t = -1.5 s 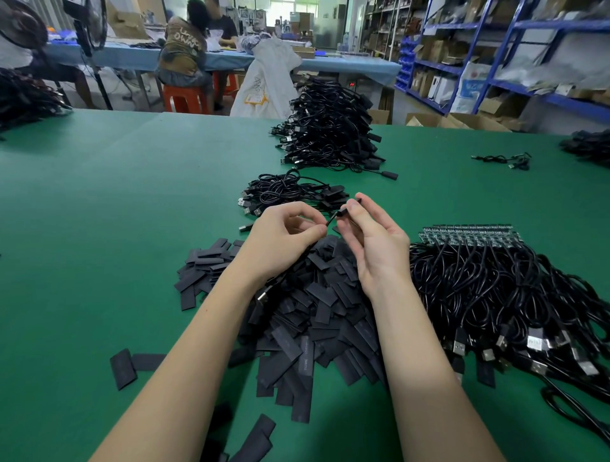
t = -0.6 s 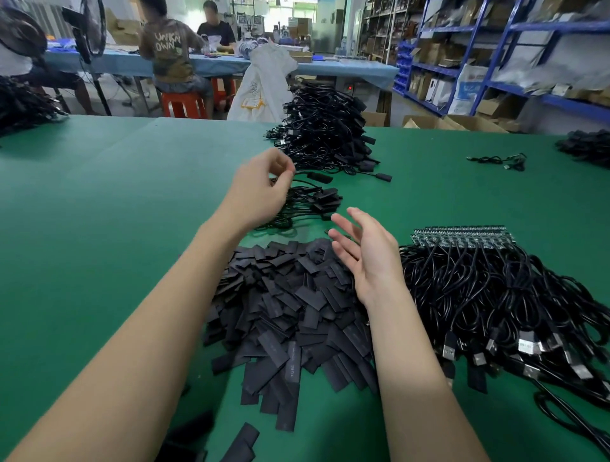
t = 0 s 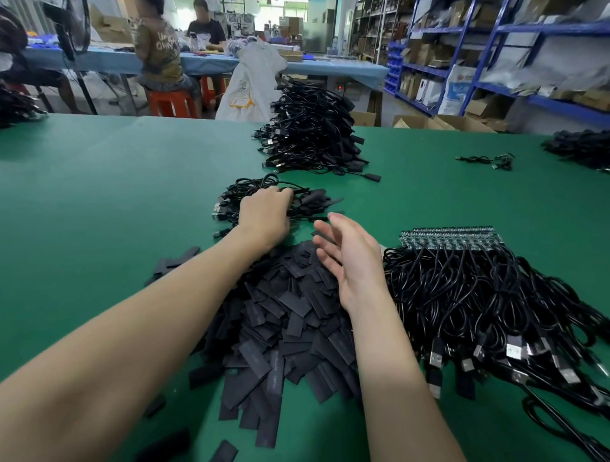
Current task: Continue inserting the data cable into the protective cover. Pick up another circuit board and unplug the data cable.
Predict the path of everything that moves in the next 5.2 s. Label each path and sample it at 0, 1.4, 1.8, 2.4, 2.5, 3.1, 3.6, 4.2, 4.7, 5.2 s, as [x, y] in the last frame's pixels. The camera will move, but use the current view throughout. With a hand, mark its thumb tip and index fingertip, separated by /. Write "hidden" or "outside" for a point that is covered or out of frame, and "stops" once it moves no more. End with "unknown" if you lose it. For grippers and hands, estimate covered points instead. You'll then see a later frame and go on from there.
green circuit board strip with attached black cables: [450, 242] [450, 242] [454, 237] [429, 219] [402, 225] [409, 206] [383, 222] [334, 215] [316, 211] [314, 202]
left hand: [285, 212]/[284, 201] [433, 218]/[423, 231] [457, 228]/[447, 233] [400, 220]/[415, 226] [404, 212]/[412, 217] [396, 198]/[391, 207] [363, 221]/[366, 226] [310, 220]/[314, 224] [290, 211]/[293, 213] [287, 200]/[286, 204]
right hand: [329, 216]/[325, 213] [335, 232]/[330, 227] unknown

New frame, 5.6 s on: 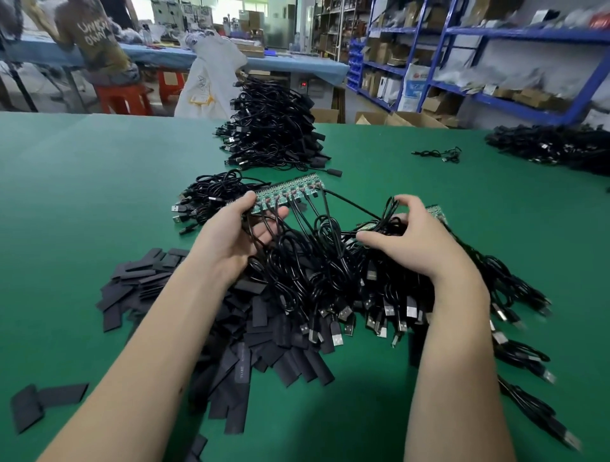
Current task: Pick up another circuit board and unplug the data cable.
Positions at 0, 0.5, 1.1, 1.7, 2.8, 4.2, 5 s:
green circuit board strip with attached black cables: [284, 193] [265, 176] [224, 185] [214, 189] [235, 163] [215, 236] [204, 238]
left hand: [258, 194]/[260, 197] [232, 179]/[232, 180] [196, 194]/[199, 195] [209, 188]/[205, 197] [220, 173]/[244, 184] [185, 205]/[190, 225] [248, 191]/[233, 234]
right hand: [357, 228]/[386, 198] [378, 232]/[384, 217] [382, 204]/[392, 199] [292, 230]/[313, 196] [261, 244]/[286, 180] [254, 219]/[257, 228] [246, 226]/[251, 231]

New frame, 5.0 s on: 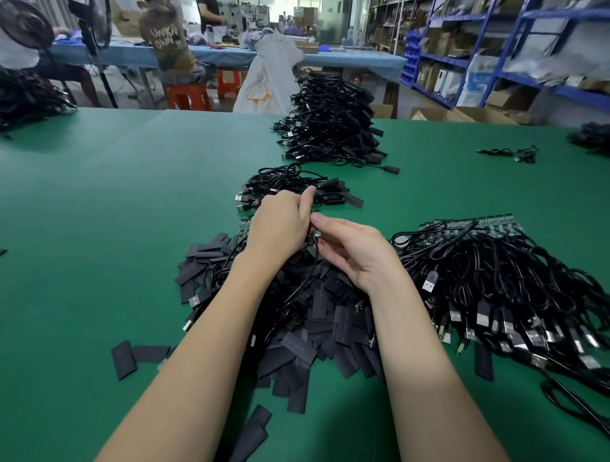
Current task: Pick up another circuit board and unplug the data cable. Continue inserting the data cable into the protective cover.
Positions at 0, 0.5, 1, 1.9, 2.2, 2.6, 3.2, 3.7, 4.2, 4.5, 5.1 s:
green circuit board strip with attached black cables: [272, 227] [249, 230] [247, 235] [243, 249] stops
black USB cable with small circuit tip: hidden [281, 287] [284, 271] [277, 266] [275, 270] [276, 273] [278, 272] [282, 260] stops
flat black protective sleeve: hidden hidden hidden hidden [320, 254] [326, 249] [349, 212] [366, 192] [362, 194] [354, 198] [352, 201]
left hand: [312, 184]/[296, 225] [294, 182]/[278, 221] [334, 212]/[336, 235] [312, 208]/[309, 216] [309, 215]/[311, 219] [318, 220]/[315, 220] [325, 224]/[323, 219] [330, 213]/[330, 205] [325, 210]/[327, 201] [331, 215]/[331, 201] [330, 220]/[326, 210]
right hand: [310, 218]/[313, 223] [312, 219]/[314, 223] [342, 198]/[342, 204] [302, 275]/[299, 261] [320, 257]/[321, 255] [321, 262]/[323, 241] [335, 227]/[343, 211] [351, 199]/[357, 188] [348, 197]/[354, 189] [340, 202]/[347, 193] [338, 204]/[343, 197]

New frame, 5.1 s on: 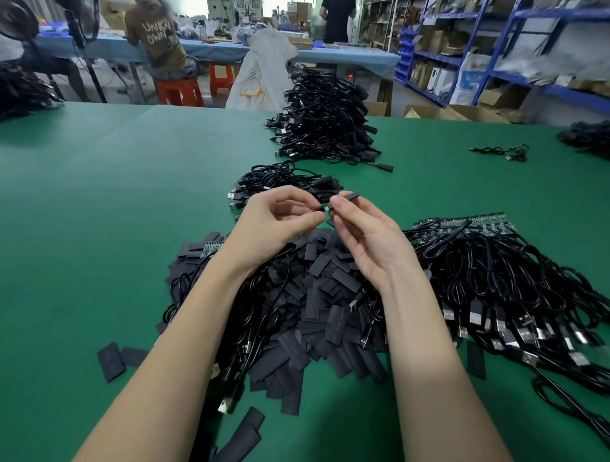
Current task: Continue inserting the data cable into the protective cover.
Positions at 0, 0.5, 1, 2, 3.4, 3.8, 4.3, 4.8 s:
green circuit board strip with attached black cables: [234, 251] [234, 251] [234, 251] [234, 251] [234, 251] [252, 245] [243, 230] [243, 237]
black USB cable with small circuit tip: [276, 259] [276, 261] [278, 259] [292, 251] [293, 187] hidden hidden hidden
flat black protective sleeve: [346, 199] [339, 205] [337, 203] [352, 200] [329, 182] hidden hidden hidden
left hand: [324, 219]/[320, 209] [326, 222]/[322, 215] [326, 215]/[323, 212] [321, 225]/[321, 231] [296, 196]/[294, 208] [276, 219]/[266, 232] [290, 182]/[266, 226] [277, 176]/[276, 219]
right hand: [332, 202]/[337, 195] [329, 208]/[332, 200] [338, 197]/[345, 184] [352, 195]/[356, 189] [353, 197]/[342, 201] [293, 227]/[291, 234] [281, 228]/[282, 226] [294, 217]/[294, 216]

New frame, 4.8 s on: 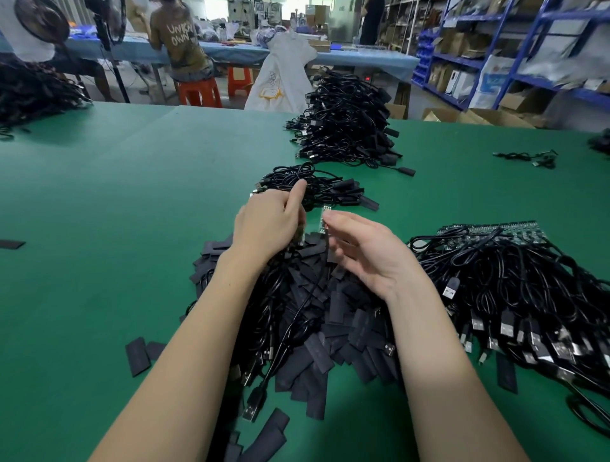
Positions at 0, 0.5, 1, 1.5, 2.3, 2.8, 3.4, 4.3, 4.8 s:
black USB cable with small circuit tip: [295, 314] [299, 313] [301, 312] [301, 312] [302, 315] [306, 314] [306, 315] [307, 317] [312, 314]
flat black protective sleeve: hidden hidden [351, 255] [348, 243] [349, 240] [375, 212] [374, 209] [365, 218] [365, 213]
left hand: [302, 178]/[299, 221] [330, 221]/[330, 223] [324, 229]/[322, 221] [325, 229]/[325, 221] [333, 232]/[333, 223] [349, 236]/[352, 227] [352, 237]/[357, 227] [356, 243]/[356, 233] [349, 235]/[356, 227]
right hand: [319, 219]/[319, 218] [350, 217]/[345, 216] [341, 268]/[338, 258] [342, 257]/[345, 242] [339, 254]/[349, 239] [366, 210]/[366, 206] [361, 208]/[368, 204] [363, 200]/[363, 205] [369, 203]/[368, 198]

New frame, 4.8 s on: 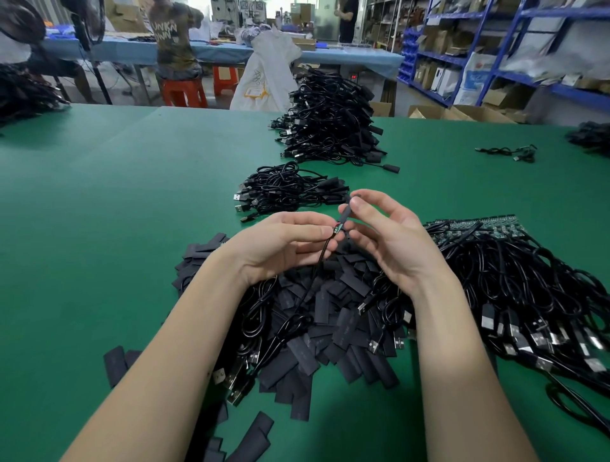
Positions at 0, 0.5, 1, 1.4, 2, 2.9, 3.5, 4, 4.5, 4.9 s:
black USB cable with small circuit tip: [296, 314] [295, 309] [296, 302] [298, 300] [299, 301] [308, 298] [320, 238] [300, 207] [293, 218] [293, 218]
flat black protective sleeve: [347, 211] [356, 209] [359, 209] [355, 209] [349, 207] [358, 208] [324, 156] [337, 184] [349, 211] [349, 211]
left hand: [331, 234]/[339, 226] [339, 231]/[333, 225] [340, 228]/[338, 222] [341, 221]/[337, 218] [338, 223]/[334, 217] [341, 241]/[340, 251] [333, 181]/[336, 188] [312, 186]/[321, 183] [322, 205]/[320, 202] [298, 215]/[297, 226]
right hand: [351, 200]/[350, 196] [352, 206]/[354, 201] [357, 204]/[353, 205] [356, 203]/[349, 205] [346, 200]/[351, 189] [363, 193]/[367, 184] [361, 191]/[341, 208] [374, 198]/[354, 210] [391, 207]/[383, 221] [349, 211]/[346, 222]

